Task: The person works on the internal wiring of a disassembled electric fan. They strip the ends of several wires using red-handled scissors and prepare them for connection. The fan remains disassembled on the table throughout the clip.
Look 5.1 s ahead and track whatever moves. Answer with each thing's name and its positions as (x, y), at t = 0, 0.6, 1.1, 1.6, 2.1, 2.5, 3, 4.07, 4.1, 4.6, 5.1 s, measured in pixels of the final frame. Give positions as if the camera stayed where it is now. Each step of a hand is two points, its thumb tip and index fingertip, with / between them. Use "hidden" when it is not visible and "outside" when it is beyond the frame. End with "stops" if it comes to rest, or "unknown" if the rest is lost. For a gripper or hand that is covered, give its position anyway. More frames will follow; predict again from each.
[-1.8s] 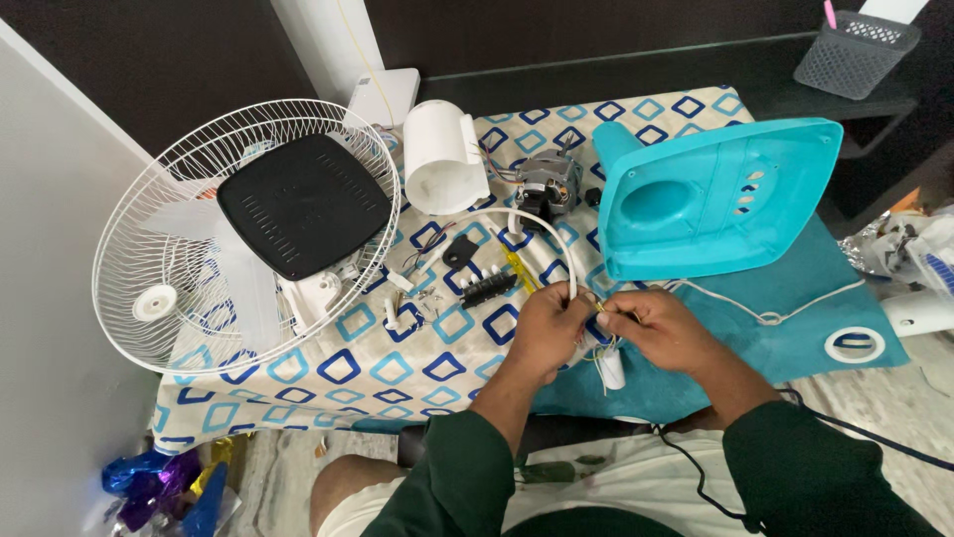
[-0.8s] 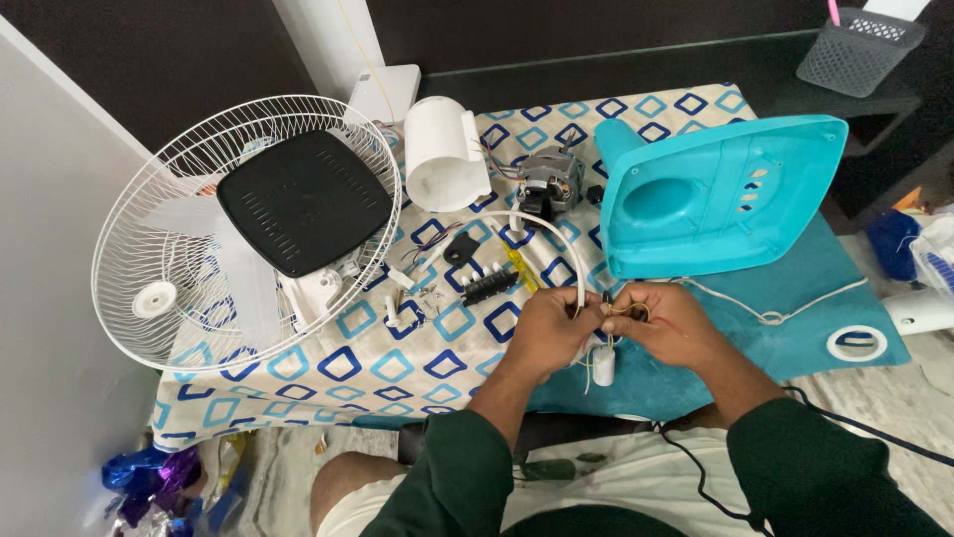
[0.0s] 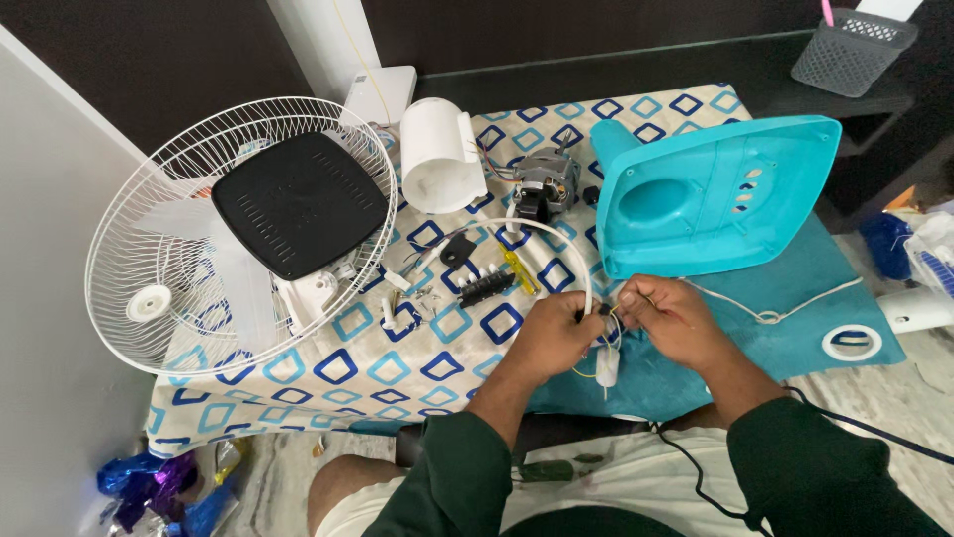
white sleeved motor cable: (578, 257) (581, 255) (576, 254) (572, 252) (575, 257) (536, 244) (504, 226) (514, 250) stops
white capacitor with wires: (607, 367) (633, 363) (612, 370) (605, 368) (608, 365) (616, 366) (639, 351) (588, 317) (585, 316) (526, 247) (575, 337)
left hand: (602, 321)/(602, 330) (600, 322)/(599, 331) (602, 319)/(602, 323) (601, 311)/(605, 314) (596, 321)/(597, 327) (554, 290)/(560, 294) (506, 272)/(486, 270) (444, 299)/(436, 288) (437, 305)/(428, 292) (176, 387)/(145, 402) (215, 345)/(242, 334)
right hand: (624, 296)/(624, 314) (633, 281)/(627, 298) (620, 308)/(611, 292) (615, 306)/(609, 300) (620, 299)/(611, 295) (632, 294)/(620, 294) (631, 267)/(628, 258) (577, 252)/(584, 242) (576, 248)/(583, 238) (532, 275)/(539, 266) (528, 257)/(533, 248)

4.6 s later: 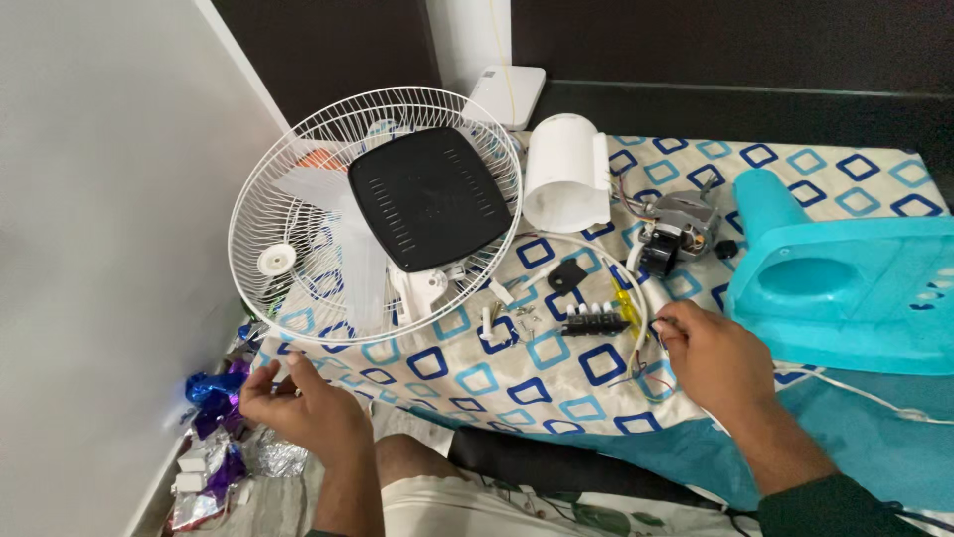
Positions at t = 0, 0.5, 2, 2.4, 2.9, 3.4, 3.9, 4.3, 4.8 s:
red-handled scissors: hidden hidden hidden (457, 233) (457, 233) (457, 233) (429, 254) (431, 252) (498, 302)
white wire fan guard holding fan parts: (374, 215) (378, 226) (371, 226) (318, 195) (240, 223) (242, 241) (261, 243) (277, 246) (307, 241)
white capacitor with wires: (656, 295) (702, 404) (669, 306) (670, 322) stops
left hand: (299, 358)/(271, 365) (334, 324)/(355, 317) (346, 338)/(321, 301) (296, 330)/(281, 300) (233, 362)/(203, 330) (235, 376)/(197, 347) (246, 377)/(211, 347) (261, 381)/(225, 353) (301, 367)/(268, 333)
right hand: (658, 328)/(666, 319) (659, 309)/(666, 299) (626, 361)/(652, 327) (621, 354)/(643, 326) (496, 335)/(499, 306) (464, 297)/(460, 269) (452, 284)/(459, 261) (461, 275)/(465, 273) (530, 307)/(539, 301)

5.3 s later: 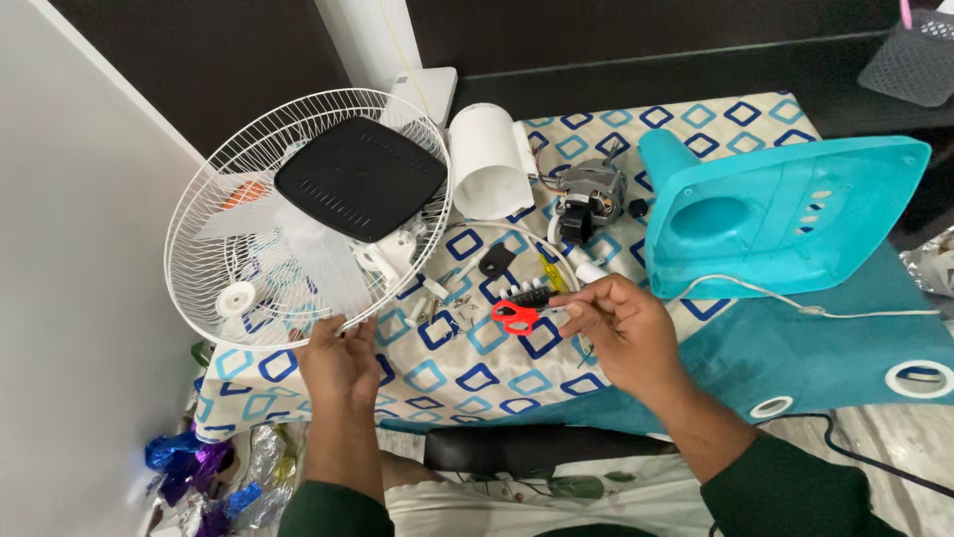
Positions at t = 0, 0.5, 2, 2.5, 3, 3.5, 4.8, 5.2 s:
red-handled scissors: (529, 313) (644, 350) (665, 384) (695, 378) (691, 370) (698, 372) (690, 365) (690, 362)
white wire fan guard holding fan parts: (309, 218) (348, 206) (362, 186) stops
white sleeved motor cable: (563, 264) (563, 264) (563, 264) (563, 264) (563, 264) (563, 264) (630, 259) (625, 254)
left hand: (339, 321)/(308, 299) (368, 302)/(375, 302) (667, 402)/(657, 392) (663, 416)/(681, 389) (655, 371)/(645, 358) (629, 320)/(637, 260) (644, 322)/(655, 319) (642, 323)/(653, 322)
right hand: (575, 303)/(572, 303) (697, 325)/(690, 321) (664, 394)/(661, 377) (681, 395)/(674, 375) (687, 390)/(676, 370) (717, 374)/(669, 382) (692, 374)/(666, 373) (695, 366)/(667, 369)

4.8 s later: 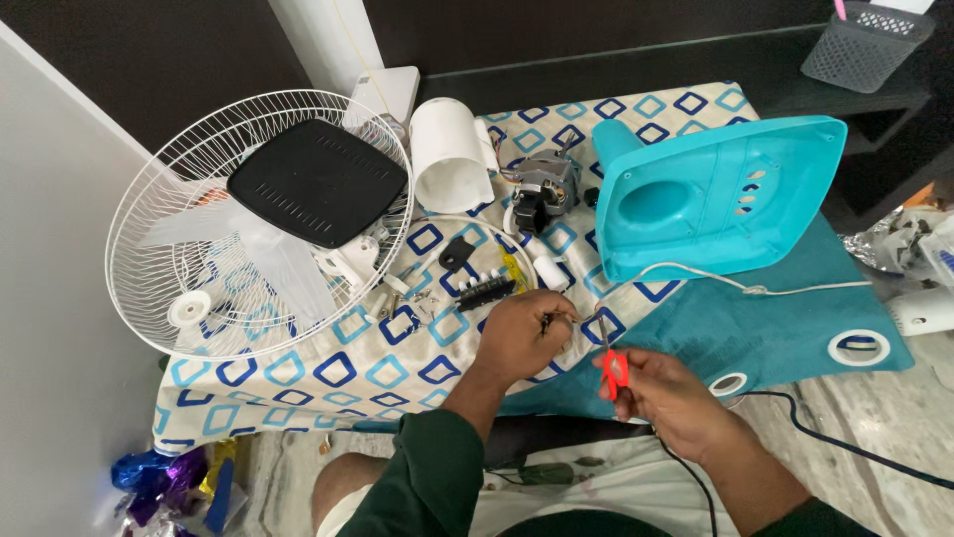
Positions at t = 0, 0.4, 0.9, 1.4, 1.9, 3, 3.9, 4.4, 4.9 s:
red-handled scissors: (613, 358) (613, 355) (617, 362) (616, 363) (613, 354) (643, 315) (733, 286) (611, 308) (567, 321)
knotted white power cord: (756, 289) (756, 289) (756, 289) (756, 289) (756, 289) (777, 319) hidden hidden hidden
left hand: (562, 323)/(572, 318) (561, 324)/(571, 321) (558, 322)/(567, 320) (558, 322)/(563, 320) (560, 329)/(560, 328) (559, 313)/(560, 309) (562, 320)/(562, 311) (583, 376)/(577, 353) (528, 358)/(525, 341)
right hand: (619, 366)/(598, 369) (621, 358)/(598, 364) (616, 368)/(609, 372) (617, 370)/(603, 373) (618, 355)/(604, 369) (636, 329)/(635, 314) (714, 302)/(726, 284) (613, 329)/(614, 305) (576, 345)/(578, 323)

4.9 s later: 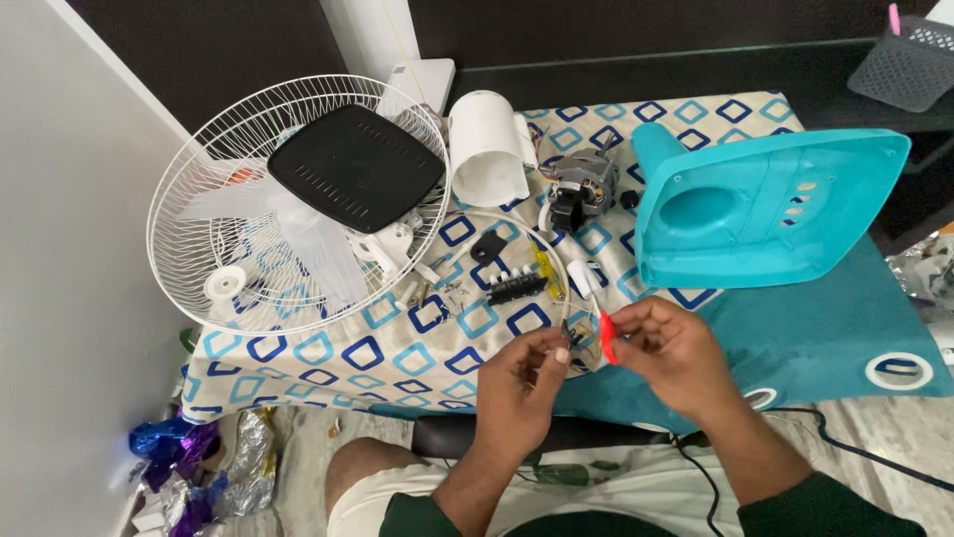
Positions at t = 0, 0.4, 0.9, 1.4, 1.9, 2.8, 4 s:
red-handled scissors: (604, 321) (549, 354) (446, 335) (378, 322) (370, 323) stops
white capacitor with wires: (583, 277) (583, 277) (583, 277) (586, 277) (586, 277) (620, 301) (599, 310)
left hand: (564, 354)/(561, 337) (532, 349)/(551, 345) (432, 330)/(446, 332) (397, 333)/(368, 316) (401, 339)/(363, 320) (568, 361)/(566, 344) (570, 365)/(561, 363)
right hand: (610, 345)/(613, 323) (555, 398)/(542, 374) (571, 362)/(587, 328) (613, 326)/(606, 312) (608, 340)/(606, 319) (674, 340)/(668, 330) (586, 361)/(585, 355)

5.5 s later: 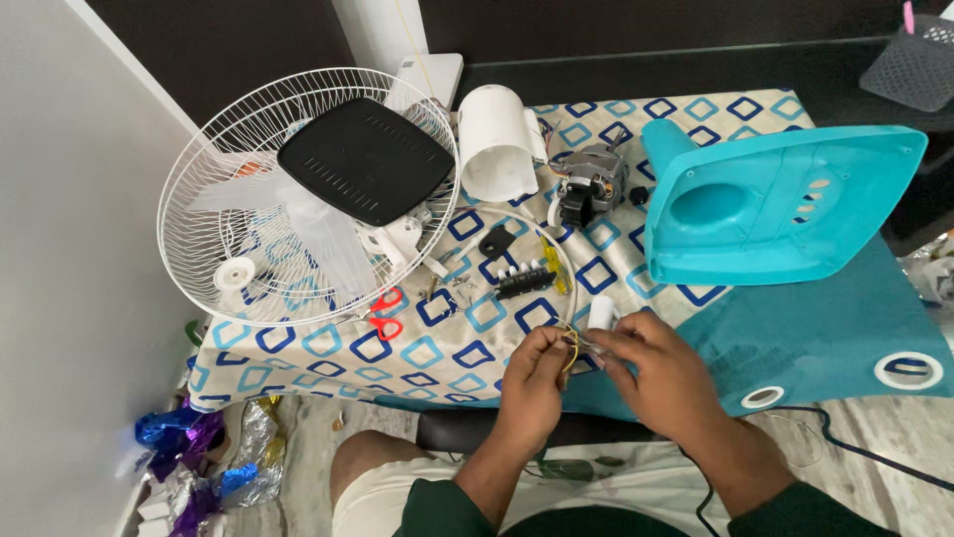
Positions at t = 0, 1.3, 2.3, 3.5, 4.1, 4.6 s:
red-handled scissors: (377, 313) (377, 313) (498, 319) (640, 411) (646, 400) (633, 420)
white capacitor with wires: (601, 313) (626, 301) stops
left hand: (561, 344)/(574, 350) (489, 349)/(476, 332) (490, 365)/(492, 353) (609, 457)/(628, 451) (574, 400)/(560, 365) (537, 344)/(537, 342)
right hand: (603, 364)/(590, 334) (608, 341)/(612, 333) (644, 360)/(642, 351) (652, 414)/(630, 411) (658, 409)/(637, 387) (637, 430)/(619, 405)

